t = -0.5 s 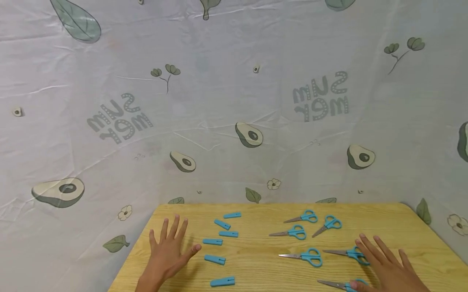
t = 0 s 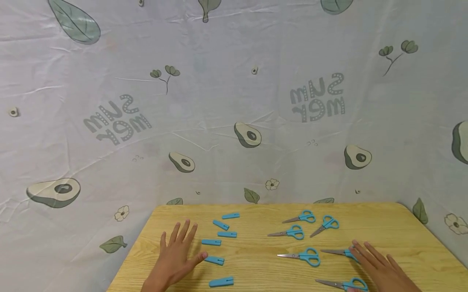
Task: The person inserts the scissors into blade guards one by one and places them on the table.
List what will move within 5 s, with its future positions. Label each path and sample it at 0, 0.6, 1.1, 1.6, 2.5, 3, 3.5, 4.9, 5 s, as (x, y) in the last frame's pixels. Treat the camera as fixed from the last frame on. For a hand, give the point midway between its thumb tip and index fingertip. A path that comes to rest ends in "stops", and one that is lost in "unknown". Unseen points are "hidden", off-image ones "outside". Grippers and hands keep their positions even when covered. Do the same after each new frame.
left hand: (206, 237) (211, 241) (214, 245) (220, 254) (227, 267) (228, 273) (232, 282) stops
right hand: (351, 265) (349, 272) (350, 277) (354, 283) stops

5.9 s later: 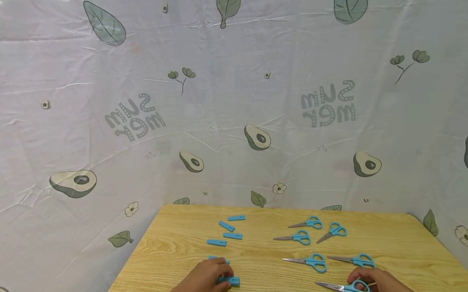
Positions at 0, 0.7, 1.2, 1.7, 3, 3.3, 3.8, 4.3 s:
blue-handled scissors: (346, 288) (342, 289) (337, 286) (331, 283) (322, 275) (321, 274) (316, 272) (314, 270)
blue blade guard: (230, 281) (231, 275) (233, 270) (238, 265) (243, 258) (247, 257) (248, 257) (253, 255)
left hand: (236, 283) (238, 277) (241, 272) (245, 266) (251, 259) (253, 259) (255, 259) (259, 257)

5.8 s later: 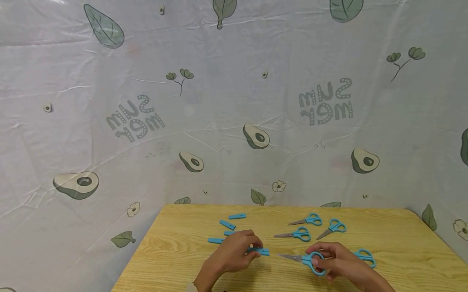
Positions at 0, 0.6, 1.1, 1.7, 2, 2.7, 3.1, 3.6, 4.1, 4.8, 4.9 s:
blue-handled scissors: (306, 260) (303, 258) (304, 257) (302, 257) (302, 255) (300, 255) (298, 254) (298, 256) (298, 257) (296, 253) (296, 252)
blue blade guard: (260, 251) (262, 250) (265, 250) (267, 250) (268, 249) (270, 249) (271, 249) (272, 251) (274, 251) (277, 248) (276, 248)
left hand: (266, 253) (269, 252) (271, 251) (272, 251) (274, 250) (275, 251) (276, 250) (276, 251) (279, 252) stops
right hand: (313, 254) (310, 252) (310, 251) (308, 250) (307, 249) (305, 249) (303, 248) (305, 249) (305, 249) (302, 246) (302, 246)

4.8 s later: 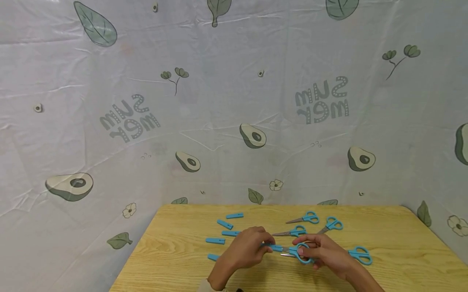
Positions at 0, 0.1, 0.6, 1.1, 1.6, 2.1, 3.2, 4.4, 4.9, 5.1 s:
blue-handled scissors: (294, 251) (294, 251) (292, 252) (291, 253) (290, 253) (289, 254) (288, 257) (288, 273) (288, 279) (288, 282)
blue blade guard: (274, 247) (274, 247) (274, 249) (274, 249) (274, 250) (275, 251) (277, 254) (276, 271) (276, 278) (275, 281)
left hand: (279, 249) (279, 249) (279, 249) (279, 250) (279, 251) (280, 251) (283, 254) (280, 271) (280, 280) (279, 283)
right hand: (300, 245) (300, 245) (299, 246) (296, 247) (295, 247) (295, 248) (292, 251) (298, 267) (301, 272) (302, 274)

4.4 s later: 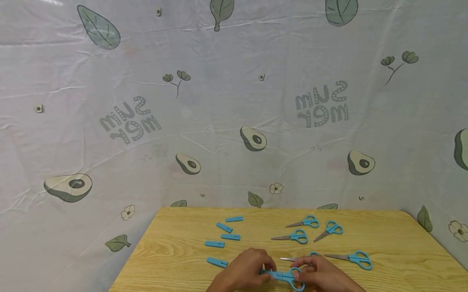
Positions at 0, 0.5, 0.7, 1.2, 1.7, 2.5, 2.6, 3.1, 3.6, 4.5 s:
blue-handled scissors: (287, 277) (288, 283) (288, 286) (290, 290) (295, 290) stops
blue blade guard: (276, 275) (275, 282) (275, 285) (275, 290) hidden hidden hidden hidden hidden hidden
left hand: (280, 275) (280, 284) (278, 287) outside (279, 290) (264, 278) (261, 277) (249, 271) (240, 265) (229, 264)
right hand: (297, 270) (301, 276) (302, 278) (308, 285) (311, 284) (330, 277) (332, 276) (333, 270) (333, 266) (327, 264)

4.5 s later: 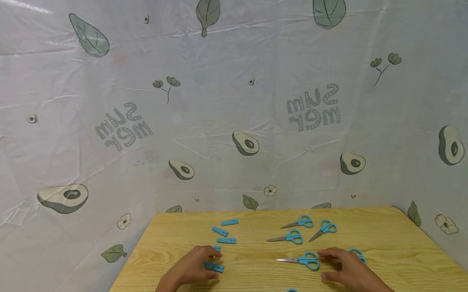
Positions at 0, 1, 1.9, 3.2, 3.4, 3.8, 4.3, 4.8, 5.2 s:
blue-handled scissors: (301, 260) (301, 260) (302, 261) (303, 258) (302, 257) (303, 258) (306, 257) (310, 259) (311, 259)
blue blade guard: (214, 268) (214, 268) (214, 267) (221, 264) (222, 262) stops
right hand: (322, 264) (311, 255) (308, 258) (309, 258) (309, 258) (310, 257) (313, 253) (317, 254) (319, 252)

